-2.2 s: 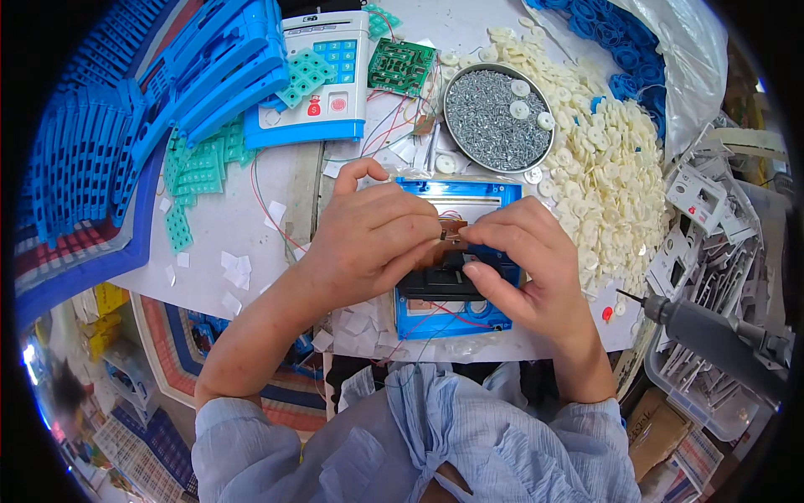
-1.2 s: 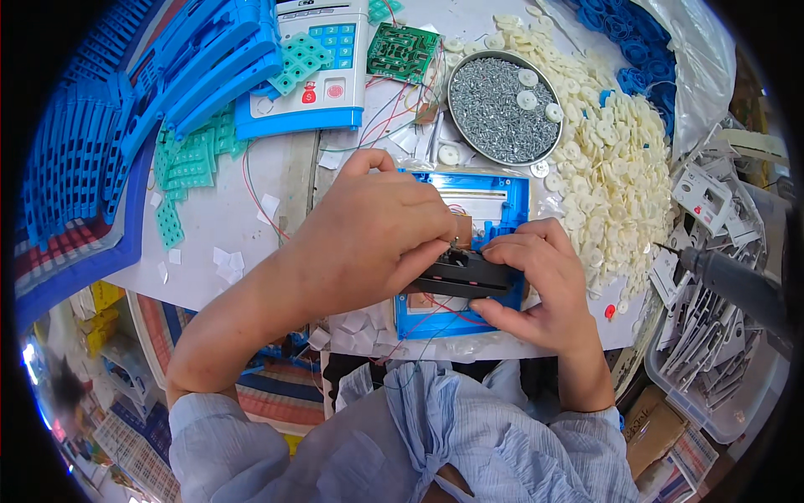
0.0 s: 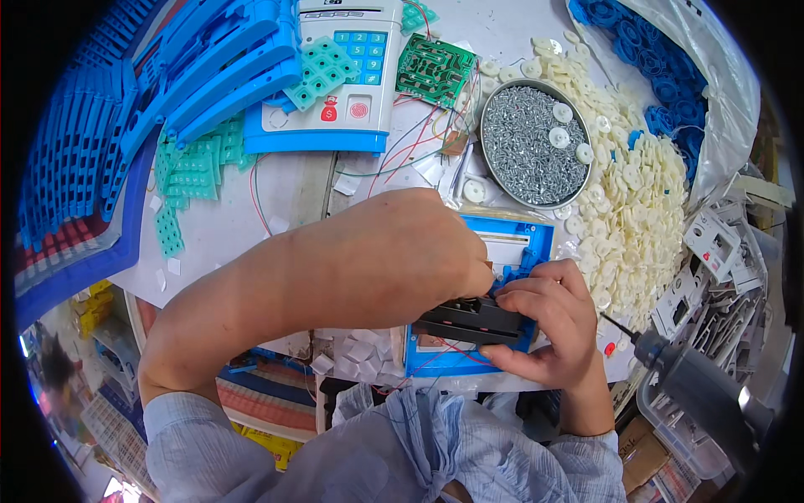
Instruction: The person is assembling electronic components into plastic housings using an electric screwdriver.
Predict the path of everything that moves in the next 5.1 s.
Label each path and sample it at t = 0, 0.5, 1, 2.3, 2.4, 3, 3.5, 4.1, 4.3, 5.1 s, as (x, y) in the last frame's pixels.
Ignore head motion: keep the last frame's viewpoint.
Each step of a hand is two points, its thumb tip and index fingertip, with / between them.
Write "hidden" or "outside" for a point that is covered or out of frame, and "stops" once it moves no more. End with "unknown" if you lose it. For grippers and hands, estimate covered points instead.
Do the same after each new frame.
black plastic mechanism housing: (472, 321) (471, 321) (482, 324) (614, 296) (609, 286) (594, 286) stops
black plastic mechanism housing: hidden hidden hidden hidden hidden hidden hidden (613, 358) (541, 381) (480, 302)
brown circuit board with wires: (486, 272) (483, 270) (475, 276) (455, 301) (455, 296) (453, 299) (451, 303) (452, 296) (456, 300) (472, 275)
left hand: (445, 291)/(446, 290) (442, 294)/(443, 288) (430, 341)/(443, 308) (429, 255)/(430, 246) (428, 253)/(429, 244) (430, 241)/(435, 232) (434, 244)/(440, 235) (440, 250)/(448, 247) (446, 252)/(448, 247) (446, 281)/(461, 271)
right hand: (486, 344)/(504, 302) (486, 344)/(504, 302) (487, 346)/(504, 304) (598, 307)/(623, 288) (603, 302)/(626, 282) (647, 21)/(639, 1) outside (611, 380)/(620, 342) (537, 404)/(559, 360) (489, 324)/(501, 281)

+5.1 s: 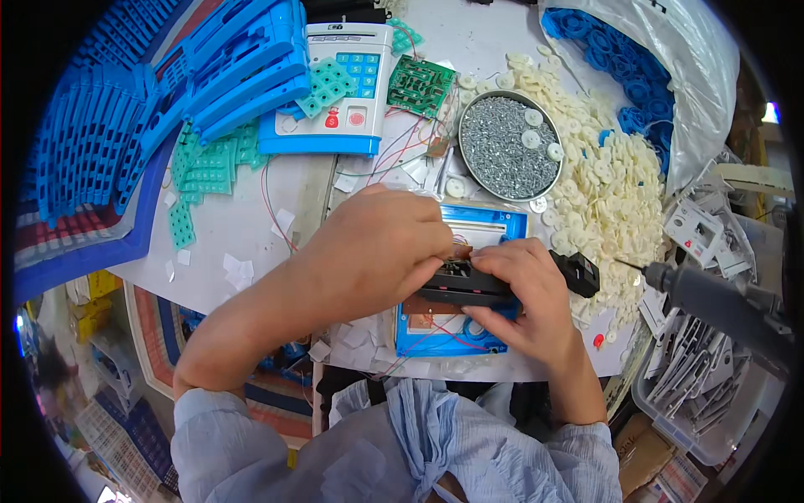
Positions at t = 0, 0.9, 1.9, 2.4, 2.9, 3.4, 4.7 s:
black plastic mechanism housing: (465, 285) (481, 291) (460, 297) (455, 298) (463, 293) (471, 303) (471, 303)
gray electric screwdriver: (722, 311) (722, 311) (722, 311) (722, 311) (722, 311) (750, 273) (772, 253)
left hand: (432, 263)/(445, 254) (433, 286)/(432, 271) (442, 262)/(438, 258) (442, 262)/(435, 262) (439, 263)/(431, 264) (519, 245)/(522, 225) (541, 287)/(525, 264)
right hand: (474, 307)/(481, 261) (473, 308)/(477, 262) (471, 317)/(457, 267) (470, 321)/(457, 264) (694, 470)/(738, 396) (765, 287)/(744, 208) (765, 250)/(723, 212)

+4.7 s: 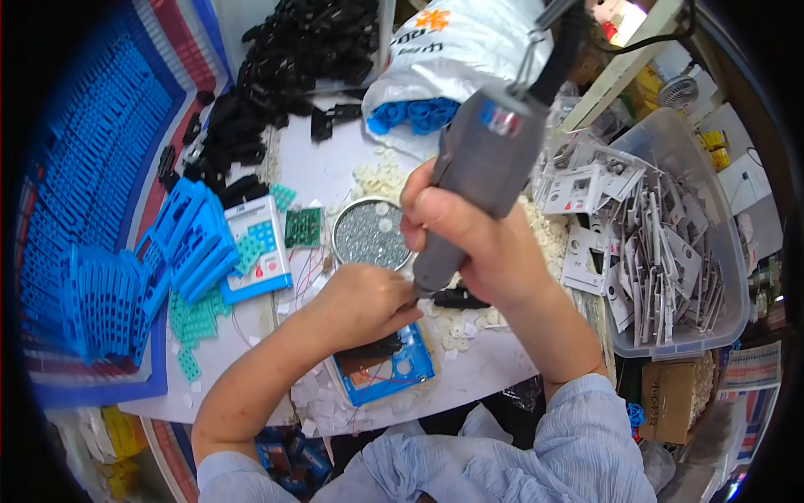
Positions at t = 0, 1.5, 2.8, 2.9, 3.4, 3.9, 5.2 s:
gray electric screwdriver: (477, 176) (426, 315) (402, 348) (401, 348) (454, 315) (459, 287) (459, 325)
left hand: (415, 316)/(397, 308) (369, 370)/(356, 337) (369, 372)/(357, 343) (369, 371)/(357, 345) (368, 373)/(356, 342) (369, 378)/(355, 346) (365, 375)/(347, 338)
right hand: (414, 200)/(408, 203) (374, 367)/(378, 311) (336, 391)/(340, 346) (332, 390)/(338, 348) (392, 374)/(394, 299) (395, 312)/(394, 267) (362, 372)/(358, 313)

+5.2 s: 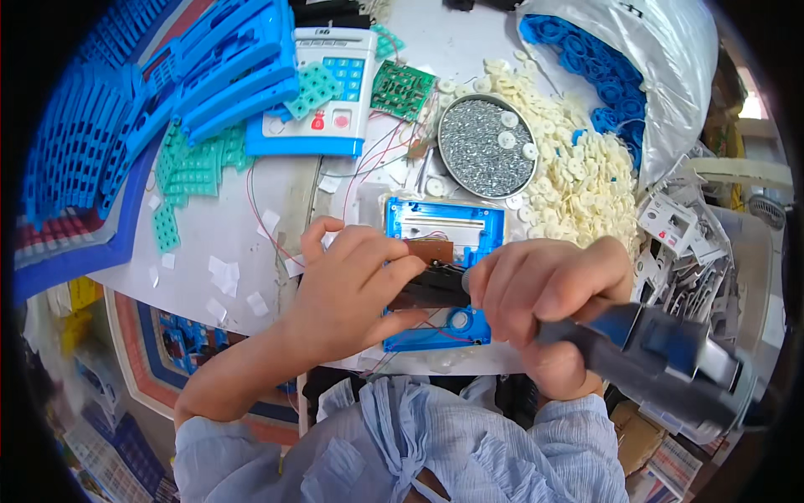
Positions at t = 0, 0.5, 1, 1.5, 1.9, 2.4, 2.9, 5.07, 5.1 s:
black plastic mechanism housing: (431, 288) (438, 285) (440, 283) (452, 285) (444, 283) (442, 288) (441, 288) (428, 291) (428, 292)
gray electric screwdriver: (628, 350) (614, 346) (607, 355) (671, 305) stops
brown circuit board with wires: (428, 254) (428, 254) (428, 254) (428, 254) (428, 254) (442, 250) stops
left hand: (416, 317)/(422, 265) (418, 311)/(424, 269) (418, 303)/(422, 270) (419, 313)/(422, 275) (413, 298)/(415, 263) (416, 266)/(416, 254) stops
right hand: (517, 382)/(560, 293) (488, 372)/(531, 294) (481, 389)/(517, 294) (657, 361)/(679, 212) (472, 310)/(513, 215) (458, 310)/(464, 265) (456, 313)/(462, 264) (449, 314)/(438, 268) (451, 314)/(437, 269)

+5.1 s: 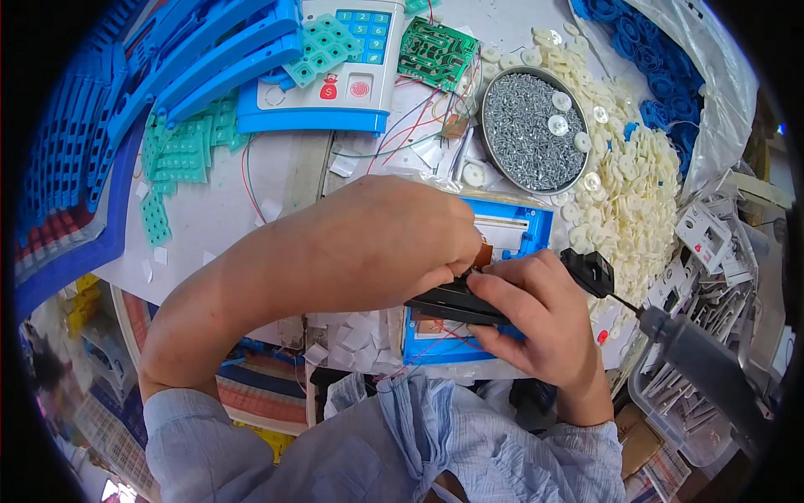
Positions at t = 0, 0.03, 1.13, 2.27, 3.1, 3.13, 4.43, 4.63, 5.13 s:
black plastic mechanism housing: (457, 302) (457, 302) (459, 311) (463, 313) (473, 310) stops
brown circuit board with wires: (481, 255) (481, 255) (481, 254) (465, 259) (462, 257) (462, 256) (481, 250) stops
left hand: (443, 275)/(437, 265) (443, 276)/(438, 265) (451, 269)/(439, 264) (429, 330)/(448, 287) (426, 329)/(447, 289) (428, 328)/(448, 289) (437, 287)/(446, 272) (432, 284)/(437, 274) (442, 287)/(446, 277)
right hand: (478, 326)/(473, 278) (480, 327)/(471, 280) (485, 333)/(465, 282) (484, 333)/(469, 277) (477, 341)/(497, 288) (473, 335)/(488, 288) (468, 329)/(480, 281) stops

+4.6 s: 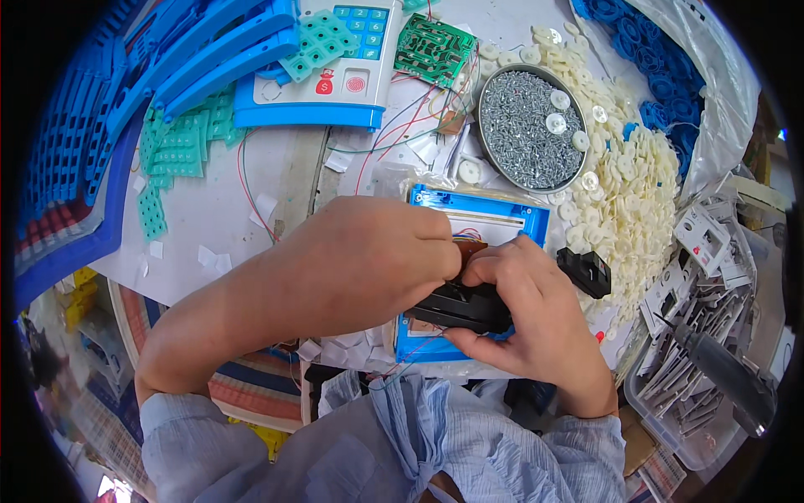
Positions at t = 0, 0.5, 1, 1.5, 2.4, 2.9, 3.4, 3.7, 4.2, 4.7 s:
black plastic mechanism housing: (461, 307) (463, 308) (468, 311) (469, 309) (477, 304) (471, 307) (462, 297) stops
gray electric screwdriver: (730, 372) (730, 372) (730, 372) (730, 372) (730, 372) (729, 354) (761, 249) (703, 409) stops
left hand: (425, 281)/(430, 270) (435, 284)/(439, 274) (426, 290)/(436, 278) (421, 328)/(435, 286) (408, 315)/(439, 279) (420, 314)/(440, 282) (418, 313)/(447, 275) (421, 316)/(433, 280) (432, 278)/(431, 266) (430, 276)/(431, 267)
right hand: (462, 330)/(475, 279) (461, 330)/(473, 281) (459, 330)/(471, 284) (454, 328)/(471, 282) (646, 497)/(659, 479) unknown

